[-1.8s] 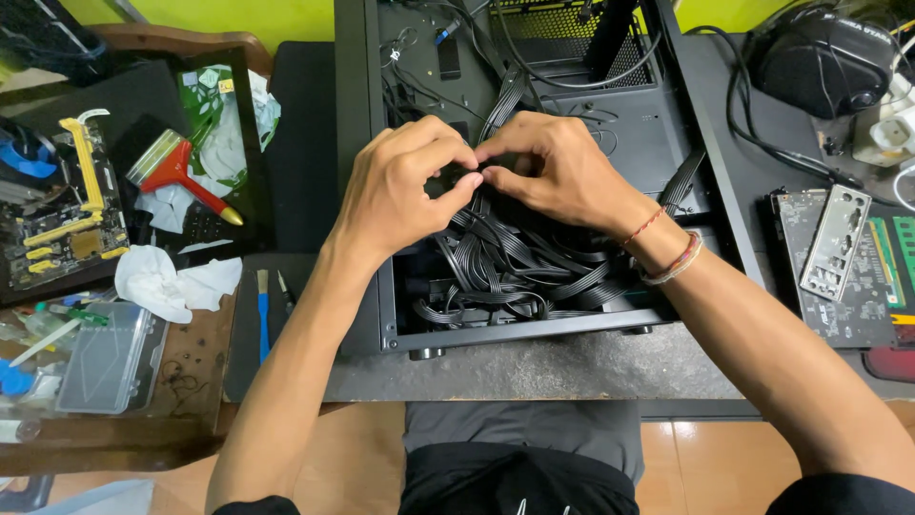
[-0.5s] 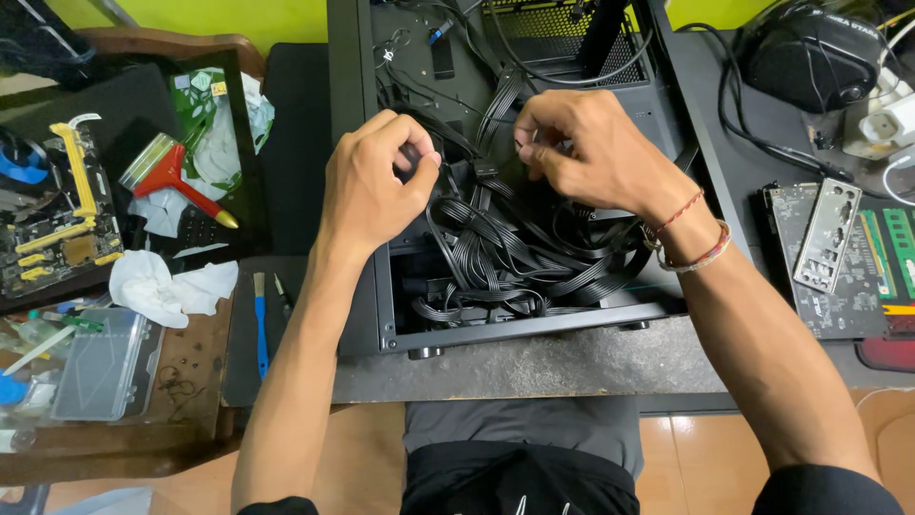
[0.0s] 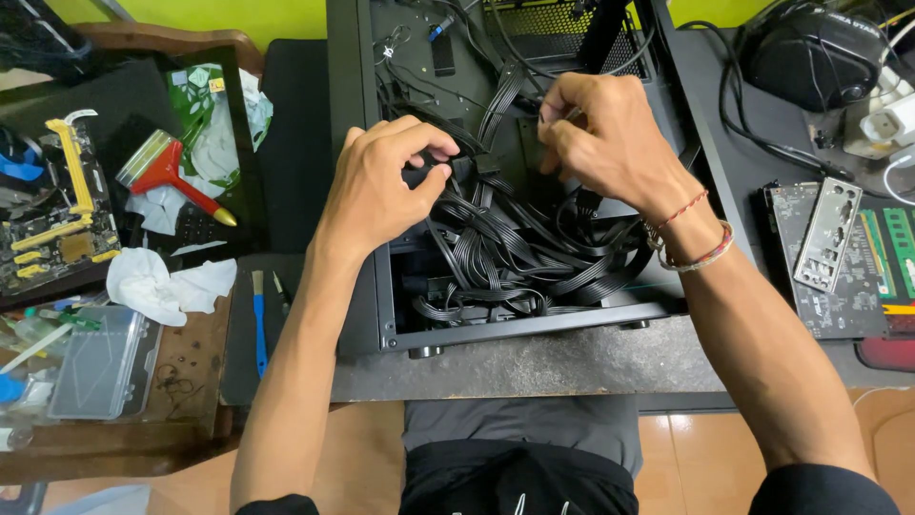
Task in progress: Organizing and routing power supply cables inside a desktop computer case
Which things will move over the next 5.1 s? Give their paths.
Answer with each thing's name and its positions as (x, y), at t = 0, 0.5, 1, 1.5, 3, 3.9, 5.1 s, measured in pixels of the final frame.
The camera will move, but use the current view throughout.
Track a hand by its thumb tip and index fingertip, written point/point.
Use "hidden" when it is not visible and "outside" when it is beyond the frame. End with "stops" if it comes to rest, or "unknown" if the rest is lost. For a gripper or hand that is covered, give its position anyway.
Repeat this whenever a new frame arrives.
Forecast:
thin black twist tie: (479, 153) (490, 173) (475, 162) (487, 144) hidden hidden hidden
left hand: (443, 171)/(452, 162) (465, 186)/(482, 188) (448, 184)/(452, 202) (442, 155)/(472, 149) (215, 210)/(219, 213) outside (54, 416)/(65, 429)
right hand: (554, 133)/(551, 141) (527, 165)/(533, 160) (496, 178)/(500, 170) (526, 149)/(526, 141) (329, 214)/(341, 210) (60, 432)/(87, 452) (131, 373)/(153, 361)

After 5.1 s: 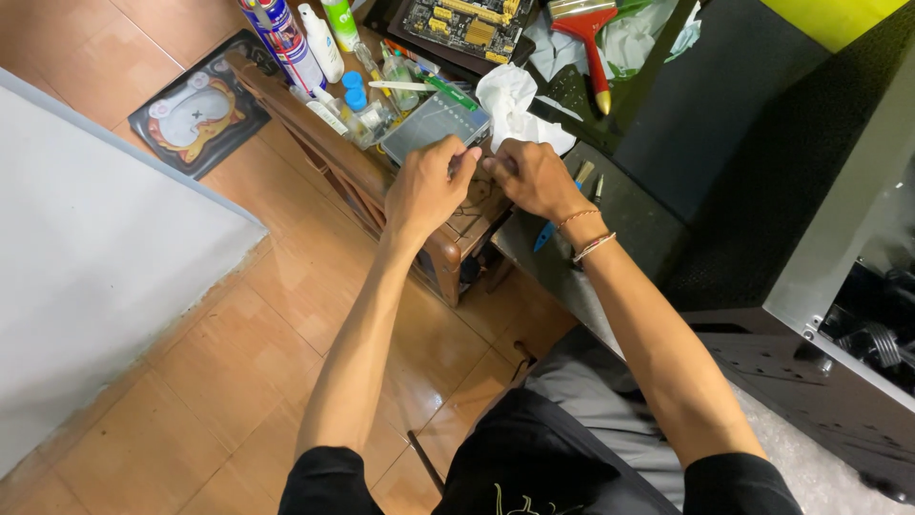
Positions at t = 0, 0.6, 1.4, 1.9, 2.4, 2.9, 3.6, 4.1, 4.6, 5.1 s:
thin black twist tie: (482, 162) (482, 165) (545, 194) (577, 196) (859, 239) outside outside outside outside outside
left hand: (475, 157)/(462, 171) (473, 164)/(459, 178) (518, 195)/(517, 184) (551, 211)/(541, 220) (846, 225)/(810, 241) outside outside outside outside outside
right hand: (490, 166)/(501, 170) (508, 169)/(517, 177) (579, 215)/(574, 207) (612, 217)/(606, 202) (872, 250)/outside outside outside outside outside outside

